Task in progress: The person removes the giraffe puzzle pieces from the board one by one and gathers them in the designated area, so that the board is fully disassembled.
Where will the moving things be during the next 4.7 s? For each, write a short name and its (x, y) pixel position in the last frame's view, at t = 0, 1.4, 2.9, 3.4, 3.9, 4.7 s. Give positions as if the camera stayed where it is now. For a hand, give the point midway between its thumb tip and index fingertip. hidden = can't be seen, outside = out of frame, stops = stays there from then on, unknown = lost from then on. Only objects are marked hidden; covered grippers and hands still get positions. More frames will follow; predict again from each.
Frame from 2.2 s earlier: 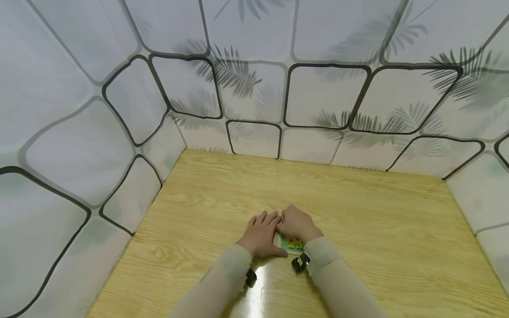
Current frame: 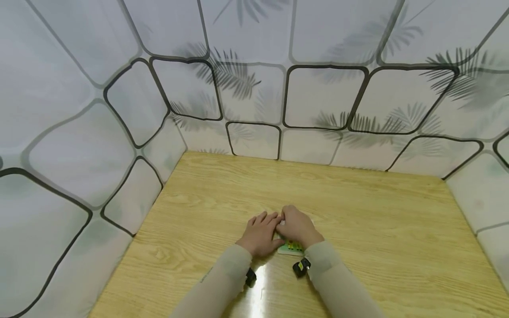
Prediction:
blue puzzle piece with white cloud: (283, 222) (286, 221) (331, 232) hidden hidden hidden
right hand: (281, 225) (286, 216) (331, 226) (294, 226) (290, 229) (293, 224)

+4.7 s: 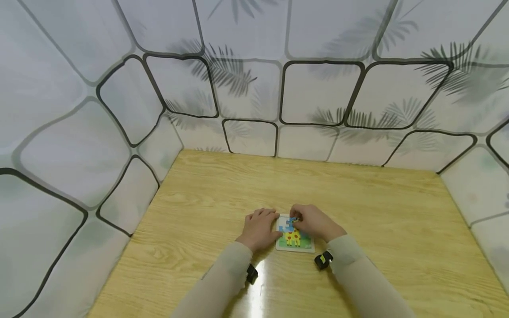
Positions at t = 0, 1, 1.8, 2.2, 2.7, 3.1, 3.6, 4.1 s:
giraffe head puzzle piece: (294, 220) (294, 222) (295, 221) (303, 217) (333, 217) (351, 225) (354, 229) (353, 229)
right hand: (291, 221) (297, 221) (296, 222) (307, 214) (337, 212) (353, 221) (356, 225) (355, 225)

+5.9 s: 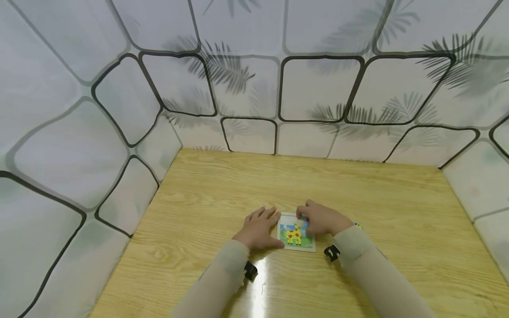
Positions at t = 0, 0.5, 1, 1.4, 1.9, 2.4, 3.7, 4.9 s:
blue puzzle piece with red sun: hidden (306, 219) (307, 220) (305, 220) (319, 219) (350, 221) (382, 232) (382, 232)
right hand: (303, 224) (303, 223) (302, 224) (302, 222) (320, 217) (350, 215) (382, 226) (287, 232)

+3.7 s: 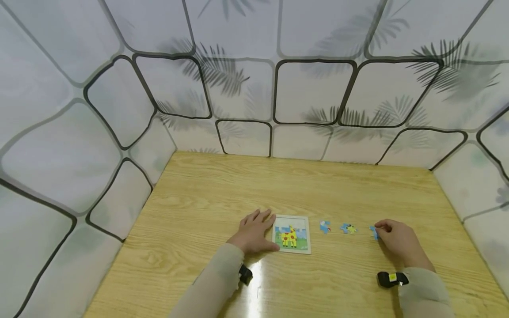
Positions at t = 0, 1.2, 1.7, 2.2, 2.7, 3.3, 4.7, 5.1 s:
blue-green giraffe rump puzzle piece: (281, 233) (281, 233) (280, 233) (280, 232) (280, 232) (282, 230) (328, 246) (328, 247)
right hand: (375, 227) (282, 234) (279, 232) (279, 233) (282, 230) (284, 229) (330, 243) (330, 244)

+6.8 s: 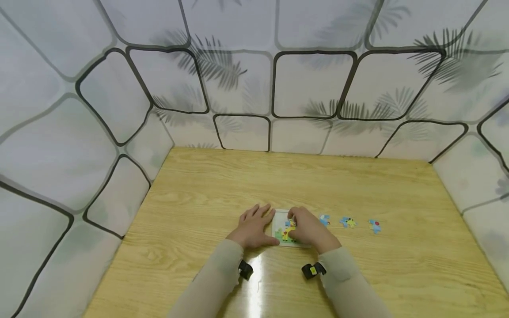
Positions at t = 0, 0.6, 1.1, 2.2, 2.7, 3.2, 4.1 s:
giraffe neck and body puzzle piece: (290, 225) (293, 226) (309, 221) (353, 244) (353, 251) stops
right hand: (288, 226) (292, 221) (311, 217) (354, 239) (337, 234) (296, 225) (296, 228)

